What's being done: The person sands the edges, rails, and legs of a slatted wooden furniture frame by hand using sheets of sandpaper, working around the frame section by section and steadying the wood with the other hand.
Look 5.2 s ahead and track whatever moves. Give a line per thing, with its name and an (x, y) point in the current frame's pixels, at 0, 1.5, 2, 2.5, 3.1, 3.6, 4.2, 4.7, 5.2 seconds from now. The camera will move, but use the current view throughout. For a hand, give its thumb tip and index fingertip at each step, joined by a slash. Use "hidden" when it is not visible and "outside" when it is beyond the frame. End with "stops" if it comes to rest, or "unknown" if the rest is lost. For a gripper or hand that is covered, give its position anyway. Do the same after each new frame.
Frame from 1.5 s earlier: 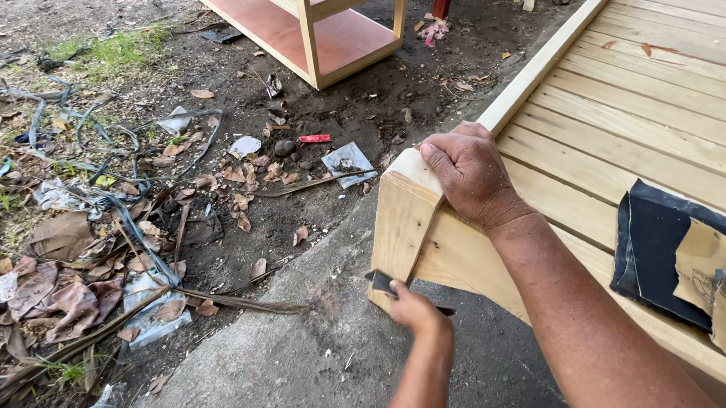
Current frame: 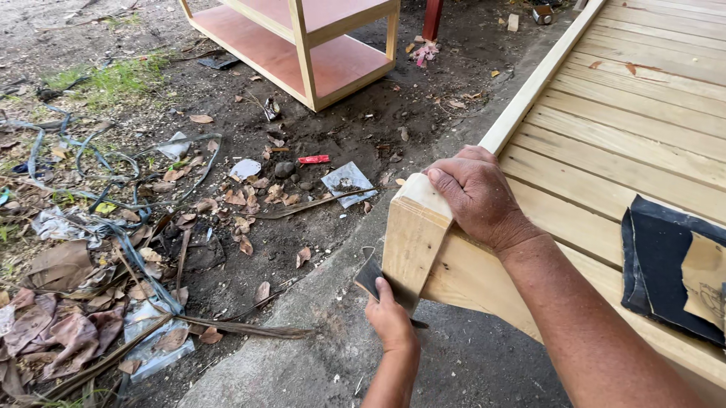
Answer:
dark gray sandpaper sheet: (375, 283) (380, 261) (383, 211) (637, 316) (598, 221) outside (476, 192) (498, 227) (494, 245)
left hand: (374, 272)/(385, 267) (390, 247)/(396, 240) (393, 222)/(398, 210) (621, 350)/(670, 315) (580, 234)/(598, 227) (570, 157)/(555, 179) (458, 166)/(438, 177) (476, 190)/(472, 201) (482, 195)/(476, 206)
right hand: (431, 174)/(429, 175) (440, 171)/(437, 176) (501, 177)/(490, 166) (696, 253)/(683, 243) outside/(681, 215) outside (450, 206)/(467, 196) (481, 231)/(488, 240) (474, 252)/(497, 250)

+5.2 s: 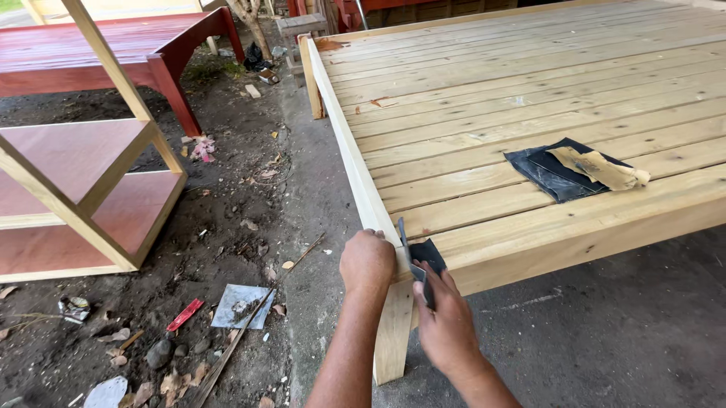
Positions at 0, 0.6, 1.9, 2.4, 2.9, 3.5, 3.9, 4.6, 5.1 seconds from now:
dark gray sandpaper sheet: (419, 260) (403, 235) (465, 282) (429, 276) (428, 280) (421, 320) (420, 326) (422, 293) (417, 311)
left hand: (380, 235)/(378, 243) (378, 233)/(375, 240) (370, 227)/(371, 229) (387, 229)/(384, 224) (428, 247)/(427, 249) (434, 240)/(410, 258) (434, 237)/(412, 255) (434, 233)/(416, 257) (439, 233)/(416, 254)
right hand: (416, 275)/(420, 260) (404, 257)/(402, 236) (450, 314)/(449, 290) (416, 310)/(414, 300) (414, 310)/(410, 302) (409, 331)/(406, 325) (409, 331)/(406, 326) (405, 316)/(407, 312) (410, 313)/(420, 302)

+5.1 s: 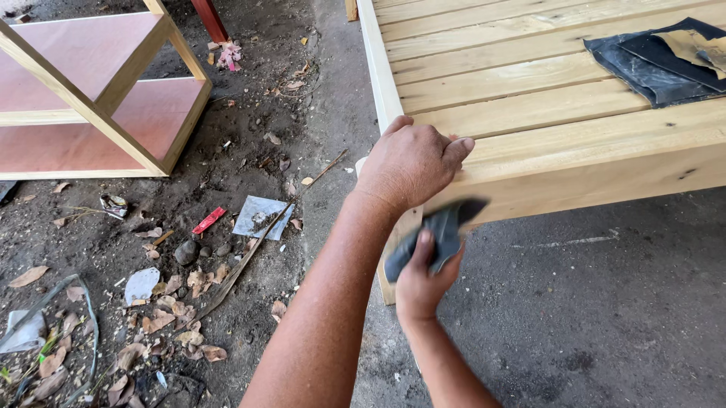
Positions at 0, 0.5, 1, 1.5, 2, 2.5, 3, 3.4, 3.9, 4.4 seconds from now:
dark gray sandpaper sheet: (434, 236) (425, 294) (420, 280) (426, 272) (427, 272) (476, 229) (604, 197) (661, 161) (655, 142) (626, 149)
left hand: (470, 141)/(439, 169) (470, 158)/(437, 180) (469, 156)/(437, 181) (469, 155)/(438, 181) (472, 154)/(440, 180) (469, 158)/(441, 179) (467, 161)/(440, 179) (464, 158)/(438, 181) (455, 135)/(445, 123) (449, 119)/(447, 99)
right hand: (426, 237)/(439, 228) (422, 272)/(426, 263) (411, 260)/(406, 255) (417, 258)/(408, 253) (423, 270)/(412, 270) (473, 227)/(480, 216) (564, 189)/(600, 185) (608, 164)/(653, 155) (591, 154)/(625, 122) (567, 164)/(566, 136)

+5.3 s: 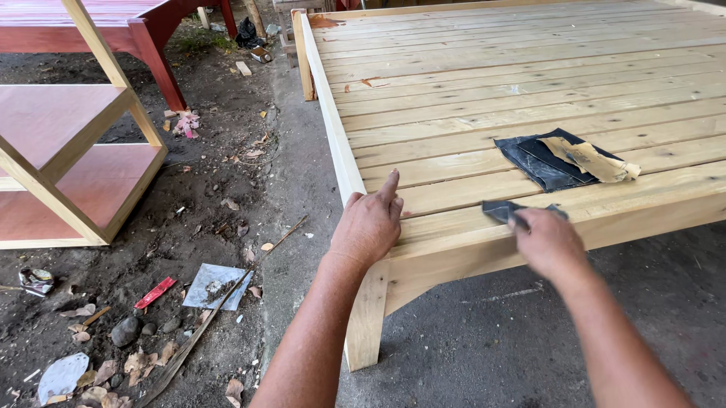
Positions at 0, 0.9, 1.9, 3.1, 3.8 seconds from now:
dark gray sandpaper sheet: (520, 215) (424, 230) (440, 228) (507, 227) (484, 240)
left hand: (396, 201)/(390, 173) (393, 190)/(389, 179) (410, 211)/(413, 197) (379, 225)/(363, 189) (376, 225)/(369, 214)
right hand: (506, 228)/(506, 223) (410, 258)/(402, 251) (442, 264)/(420, 242) (491, 249)/(472, 226) (468, 270)/(451, 239)

